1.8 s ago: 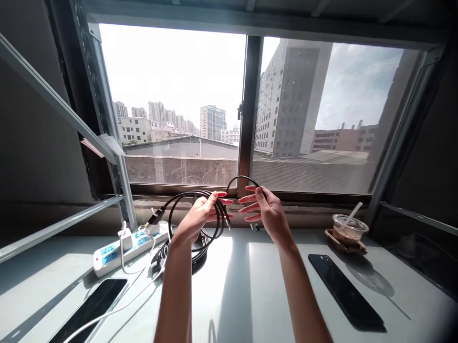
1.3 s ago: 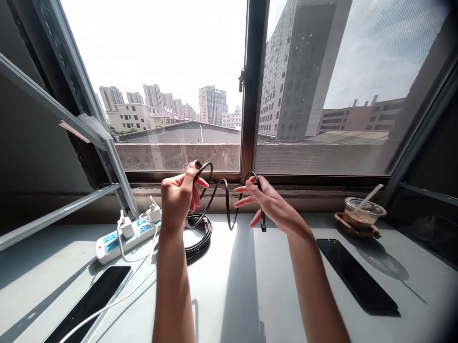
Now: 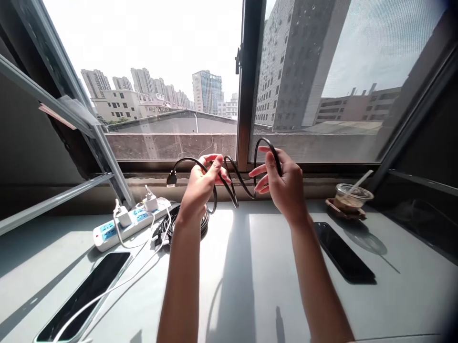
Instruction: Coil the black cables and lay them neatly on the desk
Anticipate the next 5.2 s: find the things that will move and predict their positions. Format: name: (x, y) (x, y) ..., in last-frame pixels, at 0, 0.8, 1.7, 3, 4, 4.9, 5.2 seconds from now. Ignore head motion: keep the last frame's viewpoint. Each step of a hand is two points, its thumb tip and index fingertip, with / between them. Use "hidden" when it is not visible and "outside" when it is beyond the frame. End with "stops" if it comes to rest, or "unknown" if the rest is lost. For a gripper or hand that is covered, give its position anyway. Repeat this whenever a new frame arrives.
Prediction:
black cable with plugs: (230, 179) (213, 173) (256, 177) (242, 160) (233, 173) (238, 205) (241, 217)
left hand: (226, 156)/(224, 157) (223, 173)/(214, 142) (236, 161)/(229, 154) (223, 149)/(211, 181) (219, 152)/(218, 152) unknown
right hand: (267, 152)/(257, 150) (234, 183)/(233, 152) (270, 158)/(262, 152) (274, 154)/(268, 151) (250, 166)/(241, 159) (246, 197)/(241, 179) (248, 209)/(241, 201)

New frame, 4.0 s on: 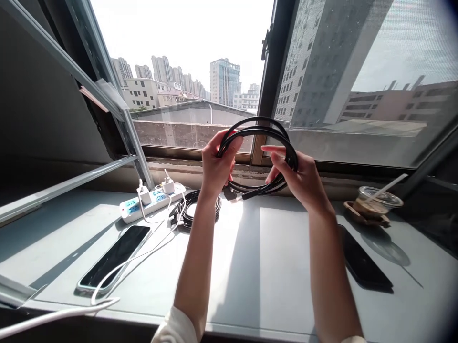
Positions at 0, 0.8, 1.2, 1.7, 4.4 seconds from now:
black cable with plugs: (258, 157) (251, 195) (251, 207) (255, 213) (255, 213)
black cable with plugs: (188, 210) (188, 210) (188, 210) (188, 210) (224, 191)
right hand: (273, 154)/(262, 147) (258, 188)/(255, 170) (259, 201)/(252, 193) (262, 192)/(259, 190) (258, 197)/(253, 185)

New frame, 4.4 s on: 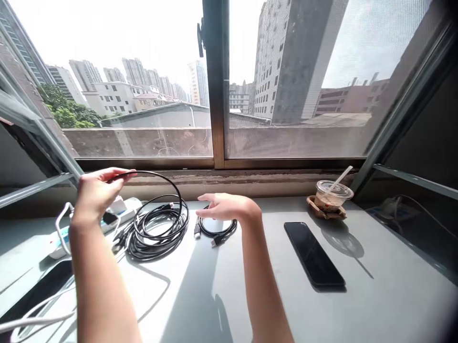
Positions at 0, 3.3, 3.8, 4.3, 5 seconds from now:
black cable with plugs: (162, 212) (184, 198) (268, 202) (218, 212) (173, 218)
left hand: (133, 181)/(133, 175) (173, 202)/(161, 217) (179, 212)/(178, 215) (140, 185)/(142, 183) (171, 173)/(176, 153)
right hand: (194, 216)/(201, 198) (226, 148)/(221, 149) (276, 140)/(270, 141) (229, 155)/(227, 171) (179, 200)/(183, 167)

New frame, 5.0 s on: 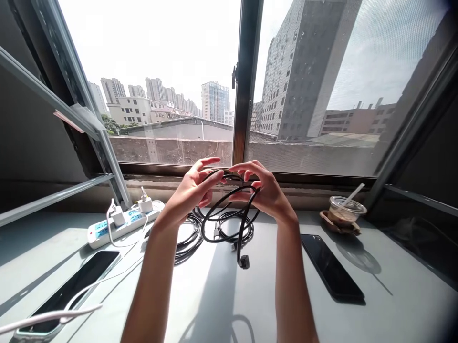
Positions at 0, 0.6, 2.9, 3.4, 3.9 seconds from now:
black cable with plugs: (229, 208) (237, 208) (234, 225) stops
left hand: (228, 174)/(223, 161) (232, 211)/(240, 167) (207, 209)/(197, 216) unknown
right hand: (227, 197)/(229, 172) (239, 187)/(227, 169) (247, 205)/(246, 203) unknown

